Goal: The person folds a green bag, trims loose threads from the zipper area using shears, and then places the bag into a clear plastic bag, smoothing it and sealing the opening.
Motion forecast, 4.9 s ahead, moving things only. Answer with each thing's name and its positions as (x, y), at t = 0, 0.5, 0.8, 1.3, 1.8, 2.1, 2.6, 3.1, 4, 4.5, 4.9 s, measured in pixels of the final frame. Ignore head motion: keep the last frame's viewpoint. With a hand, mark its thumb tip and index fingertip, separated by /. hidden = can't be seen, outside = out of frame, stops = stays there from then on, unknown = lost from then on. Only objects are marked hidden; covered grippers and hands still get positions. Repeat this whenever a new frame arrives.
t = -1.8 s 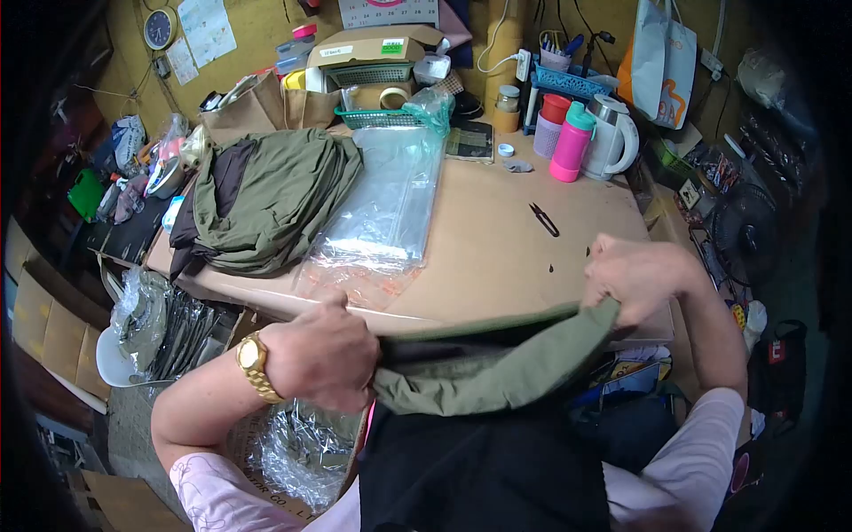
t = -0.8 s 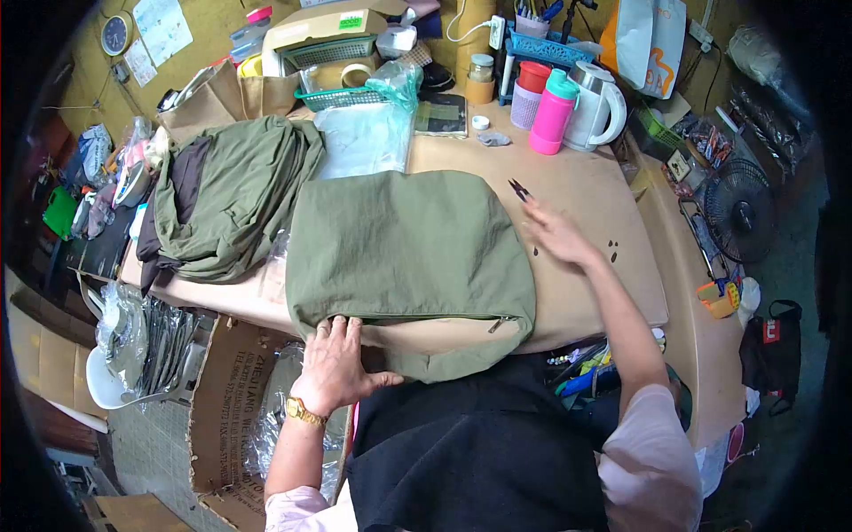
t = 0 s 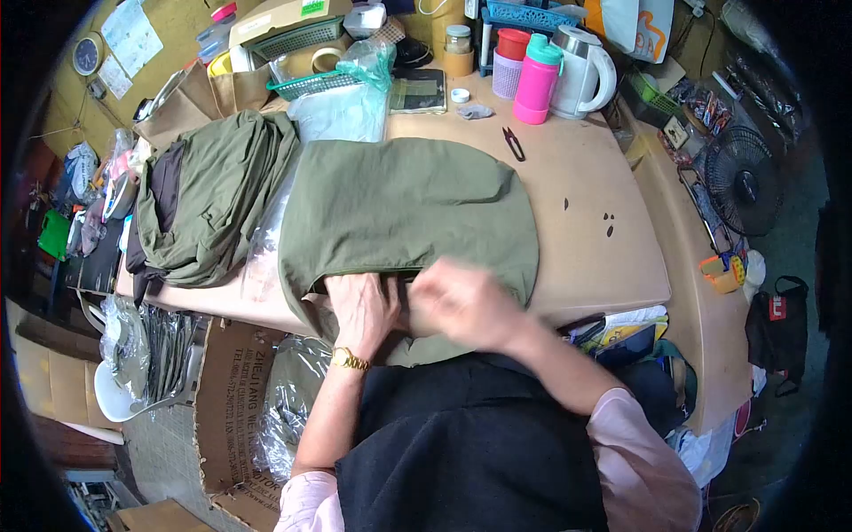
green fabric zippered shoulder bag: (406, 226) (346, 124) (391, 219) (402, 213) (413, 216) (399, 213) (399, 216) (395, 222) (405, 217) (418, 210) (429, 210)
left hand: (392, 273)/(374, 258) (297, 226)/(263, 192) (359, 270)/(339, 285) (383, 272)/(377, 254) (377, 297)/(372, 289) (457, 322)/(440, 270) (484, 278)/(466, 277) (455, 249)/(442, 267) (443, 319)/(434, 296) (419, 277)/(410, 280) (376, 285)/(400, 267)
right hand: (425, 301)/(423, 277) (488, 159)/(526, 132) (454, 283)/(480, 261) (458, 289)/(465, 252) (527, 248)/(531, 219) (519, 236)/(522, 212) (485, 266)/(473, 269) (494, 260)/(491, 272) (462, 261)/(489, 270) (448, 288)/(456, 278) (532, 269)/(529, 266)

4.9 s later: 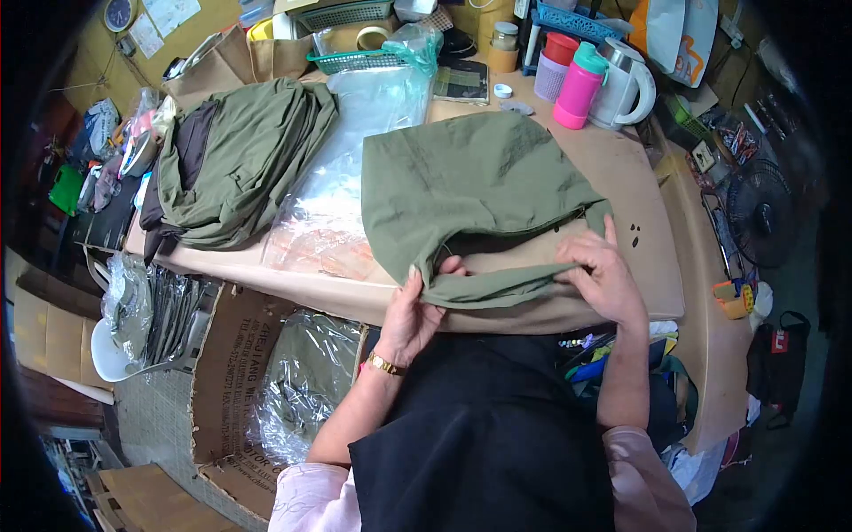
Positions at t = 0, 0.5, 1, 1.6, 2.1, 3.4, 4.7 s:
green fabric zippered shoulder bag: (477, 194) (489, 189) (468, 193) (476, 203) (466, 210) (459, 217) (441, 212)
left hand: (414, 263)/(438, 248) (444, 266)/(440, 272) (395, 249)/(380, 229) (410, 255)/(407, 280) (417, 258)/(425, 268) (370, 221)/(347, 203) (368, 291)/(373, 273)
right hand: (570, 265)/(568, 262) (476, 263)/(479, 254) (534, 256)/(537, 216) (433, 275)/(437, 253) (438, 249)/(447, 257) (427, 303)/(402, 283) (572, 216)/(580, 223)

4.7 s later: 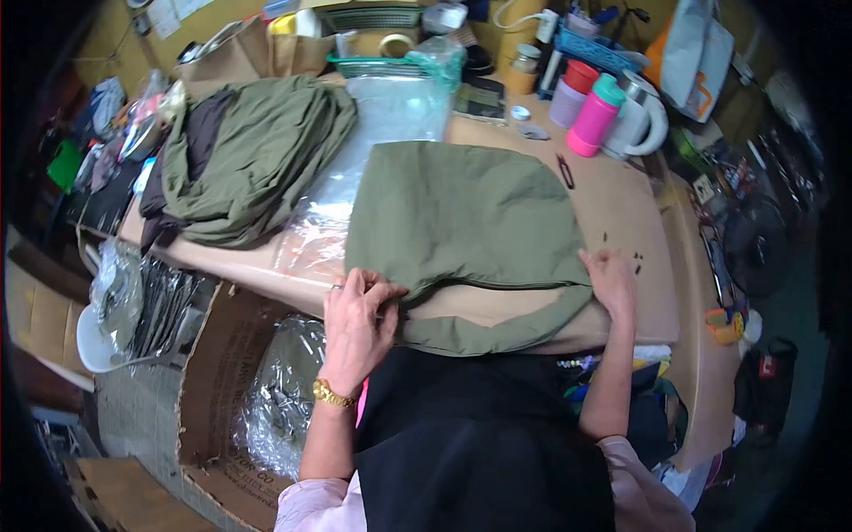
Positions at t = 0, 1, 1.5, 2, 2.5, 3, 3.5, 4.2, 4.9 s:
green fabric zippered shoulder bag: (466, 231) (482, 231) (486, 230) (490, 228) (489, 226) (480, 229) stops
left hand: (390, 306)/(397, 287) (396, 301)/(365, 234) (426, 300)/(427, 276) (533, 293)/(527, 284) (515, 287)/(505, 292) (520, 269)/(513, 258) (512, 265)/(497, 268) (511, 261)/(493, 265) (543, 304)/(532, 297)
right hand: (586, 243)/(592, 250) (547, 253)/(547, 233) (514, 295)/(519, 267) (554, 279)/(553, 269) (559, 267)/(560, 268) (550, 274)/(553, 273) (540, 272)/(538, 272) (550, 292)/(560, 291) (556, 295)/(557, 297)

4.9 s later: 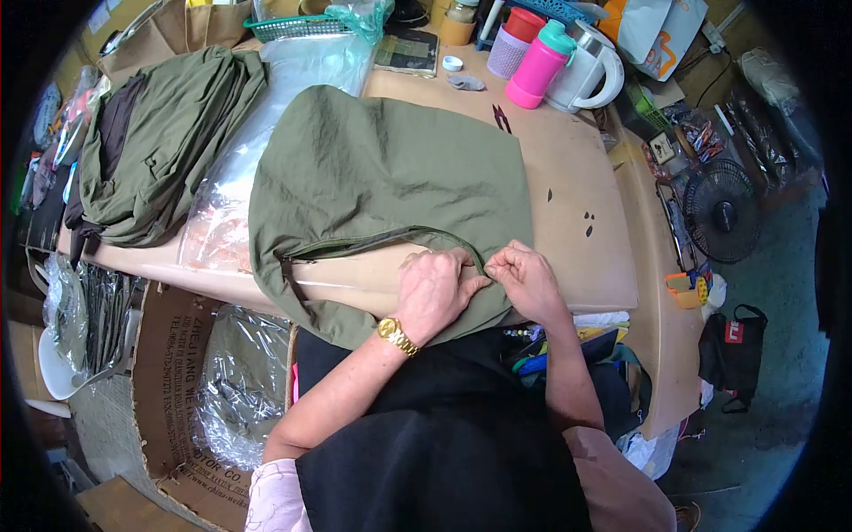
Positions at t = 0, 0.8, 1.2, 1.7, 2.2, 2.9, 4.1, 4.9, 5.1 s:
green fabric zippered shoulder bag: (393, 197) (394, 195) (383, 195) (378, 196) (367, 201) (387, 199) (385, 205) (373, 209) (371, 208)
small black thread shears: (502, 120) (502, 114) (531, 174) (470, 289) (471, 288) (490, 260) (496, 259) (439, 286) (432, 285)
left hand: (476, 277)/(462, 269) (461, 273)/(457, 271) (455, 276)/(453, 275) (454, 281)/(447, 279) (441, 292)/(432, 299) (465, 273)/(448, 261) (441, 270)/(437, 273) (431, 285)/(431, 291) (431, 284)/(431, 290)
right hand: (492, 265)/(493, 267) (497, 112)/(508, 107) (530, 159)/(520, 166) (492, 286)/(492, 281) (499, 288)/(497, 274) (474, 260)/(483, 258) (476, 267)/(482, 276) (463, 285)/(443, 263) (462, 280)/(448, 269)

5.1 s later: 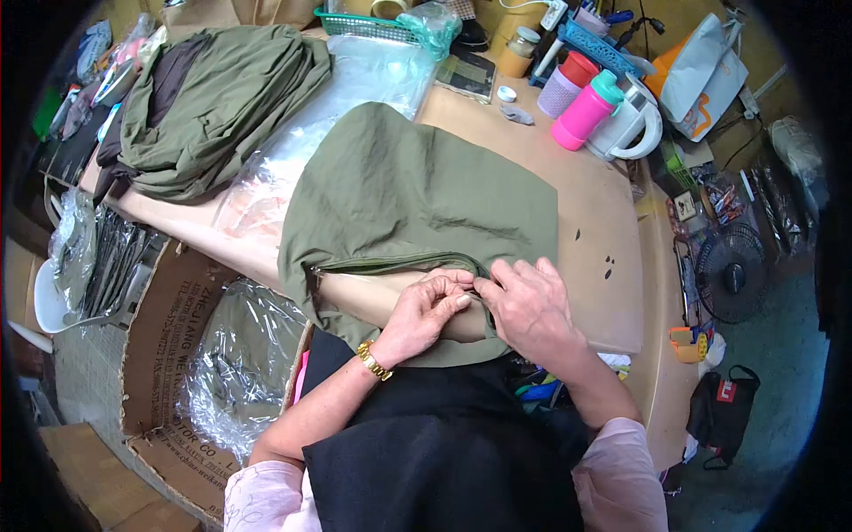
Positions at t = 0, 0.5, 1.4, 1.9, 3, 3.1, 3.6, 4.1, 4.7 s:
green fabric zippered shoulder bag: (419, 215) (416, 216) (444, 200) (457, 206) (457, 212) (458, 212) (454, 216) (458, 212) (464, 207)
small black thread shears: (477, 294) (481, 288) (504, 250) (469, 258) (467, 237) (467, 236) (468, 236) (467, 236) (454, 264)
left hand: (465, 296)/(463, 302) (367, 288)/(346, 263) (382, 234)/(378, 235) (400, 266)/(399, 243) (229, 248)/(242, 286) (397, 287)/(400, 286) (285, 253)/(285, 291) (438, 259)/(438, 247) (423, 240)/(415, 242)
right hand: (496, 297)/(486, 284) (475, 287)/(483, 264) (501, 252)/(488, 229) (471, 255)/(464, 240) (451, 237)/(473, 244) (450, 235)/(473, 244) (454, 236)/(470, 242) (454, 237)/(473, 243) (449, 266)/(455, 245)

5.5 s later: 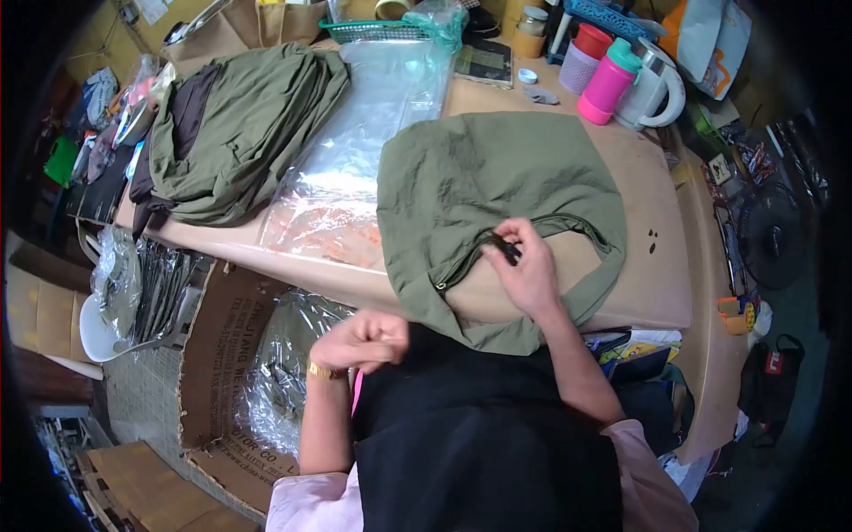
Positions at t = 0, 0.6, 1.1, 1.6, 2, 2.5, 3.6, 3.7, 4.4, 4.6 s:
green fabric zippered shoulder bag: (498, 206) (492, 206) (500, 202) (503, 202) (507, 202) (488, 211) stops
small black thread shears: (505, 249) (462, 325) (566, 312) (611, 288) (451, 296) (487, 296) (457, 288) (473, 283) (482, 288) (465, 284)
left hand: (397, 345)/(389, 356) (418, 289)/(425, 318) (335, 278)/(343, 278) (368, 311)/(362, 320) (422, 286)/(417, 276) (410, 324)/(410, 327) (421, 302)/(418, 281) (422, 302)/(418, 278) (366, 284)/(372, 296) (424, 312)/(415, 296)
right hand: (483, 251)/(501, 228) (441, 321)/(456, 314) (533, 296)/(535, 292) (594, 285)/(599, 277) (444, 299)/(456, 282) (469, 296)/(475, 288) (452, 291)/(452, 282) (453, 285)/(460, 282) (460, 288)/(463, 274) (461, 282)/(459, 272)

